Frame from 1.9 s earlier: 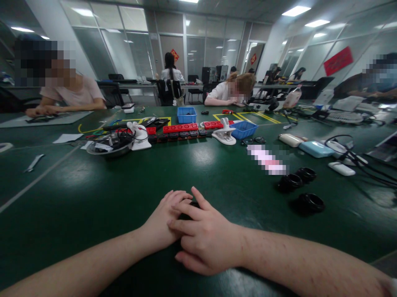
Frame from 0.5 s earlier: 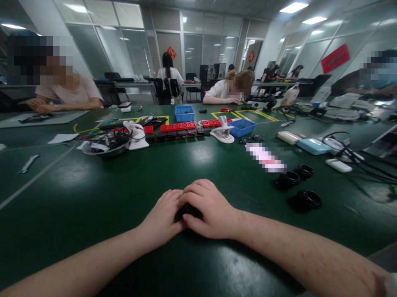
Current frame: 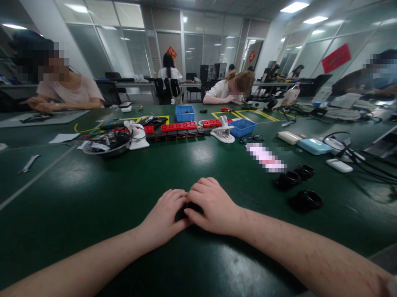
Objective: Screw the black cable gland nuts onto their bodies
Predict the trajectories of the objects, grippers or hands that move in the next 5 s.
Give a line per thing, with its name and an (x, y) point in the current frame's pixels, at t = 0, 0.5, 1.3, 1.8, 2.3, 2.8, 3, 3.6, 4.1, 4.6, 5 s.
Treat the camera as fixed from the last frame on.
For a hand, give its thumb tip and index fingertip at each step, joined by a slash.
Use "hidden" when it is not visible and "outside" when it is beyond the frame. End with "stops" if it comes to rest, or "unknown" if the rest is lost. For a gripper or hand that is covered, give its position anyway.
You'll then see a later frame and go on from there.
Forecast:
black cable gland body: (185, 211) (182, 215) (184, 212) (181, 216) (193, 210) (192, 212) (188, 212) (192, 216) (190, 215) (189, 213) (191, 218)
black cable gland nut: (193, 207) (193, 207) (193, 208) (199, 203) (205, 199) (200, 208) stops
left hand: (190, 216)/(194, 205) (188, 216)/(193, 205) (189, 217)/(193, 206) (189, 216)/(194, 204) (192, 217)/(189, 183) (186, 216)/(196, 203) (189, 219)/(186, 211) (188, 225)/(200, 210) (190, 222)/(194, 209) (189, 221)/(196, 203) (182, 215)/(202, 213)
right hand: (187, 211)/(189, 206) (191, 219)/(185, 220) (189, 210)/(190, 208) (192, 217)/(185, 218) (201, 220)/(192, 193) (192, 229)/(191, 211) (188, 232)/(191, 211) (190, 233)/(187, 212) (190, 232)/(191, 213) (191, 233)/(186, 212) (191, 234)/(193, 214)

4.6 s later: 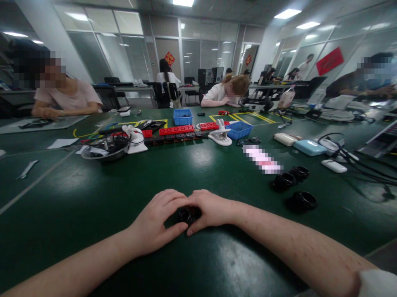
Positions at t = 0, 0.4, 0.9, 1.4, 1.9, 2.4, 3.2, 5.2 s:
left hand: (186, 224)/(192, 206) (179, 219)/(198, 216) (188, 224)/(185, 213) (182, 220)/(192, 208) (181, 219)/(192, 214) (187, 221)/(188, 205) (185, 222)/(189, 211) (182, 224)/(190, 209)

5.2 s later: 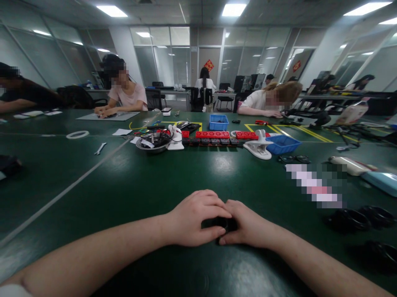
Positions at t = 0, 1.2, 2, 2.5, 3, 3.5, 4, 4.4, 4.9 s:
left hand: (224, 233)/(233, 220) (235, 242)/(223, 214) (223, 232)/(233, 221) (228, 239)/(215, 219) (222, 231)/(237, 223) (222, 232)/(232, 223) (227, 239)/(220, 217) (218, 229)/(235, 225) (222, 234)/(225, 222)
right hand: (220, 245)/(216, 224) (219, 246)/(217, 224) (221, 247)/(217, 223) (219, 245)/(225, 225) (221, 247)/(217, 224) (220, 248)/(217, 225) (219, 245)/(222, 226) (220, 247)/(218, 225) (220, 246)/(221, 226)

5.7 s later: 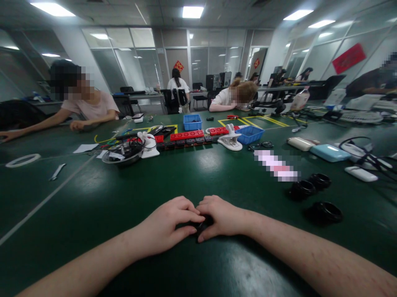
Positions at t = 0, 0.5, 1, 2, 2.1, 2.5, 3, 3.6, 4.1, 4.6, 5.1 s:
left hand: (194, 229)/(207, 223) (196, 229)/(205, 220) (202, 232)/(198, 219) (193, 227)/(210, 220) (193, 228)/(209, 219) (197, 233)/(201, 218) (202, 232)/(196, 217) (193, 228)/(209, 219) (192, 229)/(204, 217) (200, 234)/(192, 219) (197, 224)/(206, 212)

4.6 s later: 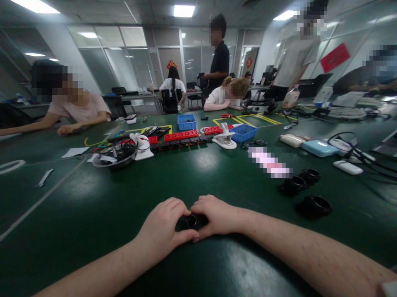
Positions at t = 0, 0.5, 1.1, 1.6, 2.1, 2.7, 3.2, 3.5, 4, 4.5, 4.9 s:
black cable gland body: (191, 222) (192, 222) (193, 222) (191, 222) (191, 224) (190, 226) (183, 217) (185, 210) stops
black cable gland nut: (202, 220) (202, 219) (202, 220) (201, 220) (202, 218) (198, 223) (197, 207) (196, 201) (200, 199) (205, 197) (203, 199)
left hand: (196, 234)/(187, 219) (192, 225)/(200, 212) (191, 228)/(195, 219) (196, 229)/(187, 219) (185, 244)/(187, 204) (193, 243)/(195, 220) (193, 231)/(189, 215) (191, 219)/(183, 210) stops
right hand: (193, 242)/(198, 223) (193, 244)/(191, 221) (194, 243)/(195, 223) (193, 243)/(196, 224) (192, 242)/(185, 212) (188, 245)/(183, 219) (192, 217)/(191, 200) (193, 210)/(189, 195) (194, 205)/(199, 200) (203, 200)/(199, 191) (202, 202)/(199, 196)

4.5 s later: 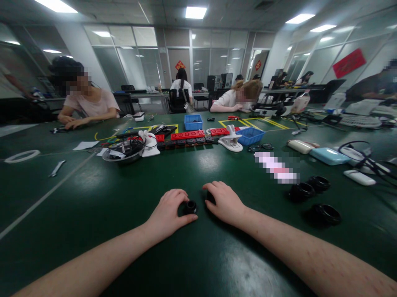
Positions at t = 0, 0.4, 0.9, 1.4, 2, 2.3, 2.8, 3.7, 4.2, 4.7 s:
black cable gland body: (190, 207) (191, 207) (190, 209) (190, 209) (190, 210) (189, 212) (209, 227) (254, 261) (314, 270) (354, 255)
left hand: (195, 217)/(189, 206) (195, 216)/(189, 206) (192, 226)/(191, 190) unknown
right hand: (208, 200)/(204, 191) (206, 202)/(204, 196) (201, 201)/(201, 191) (196, 211)/(193, 197) (193, 222)/(184, 199) (192, 220)/(181, 203) (192, 222)/(184, 214) (261, 271)/(248, 255) (318, 284)/(309, 257) (345, 255)/(341, 240)

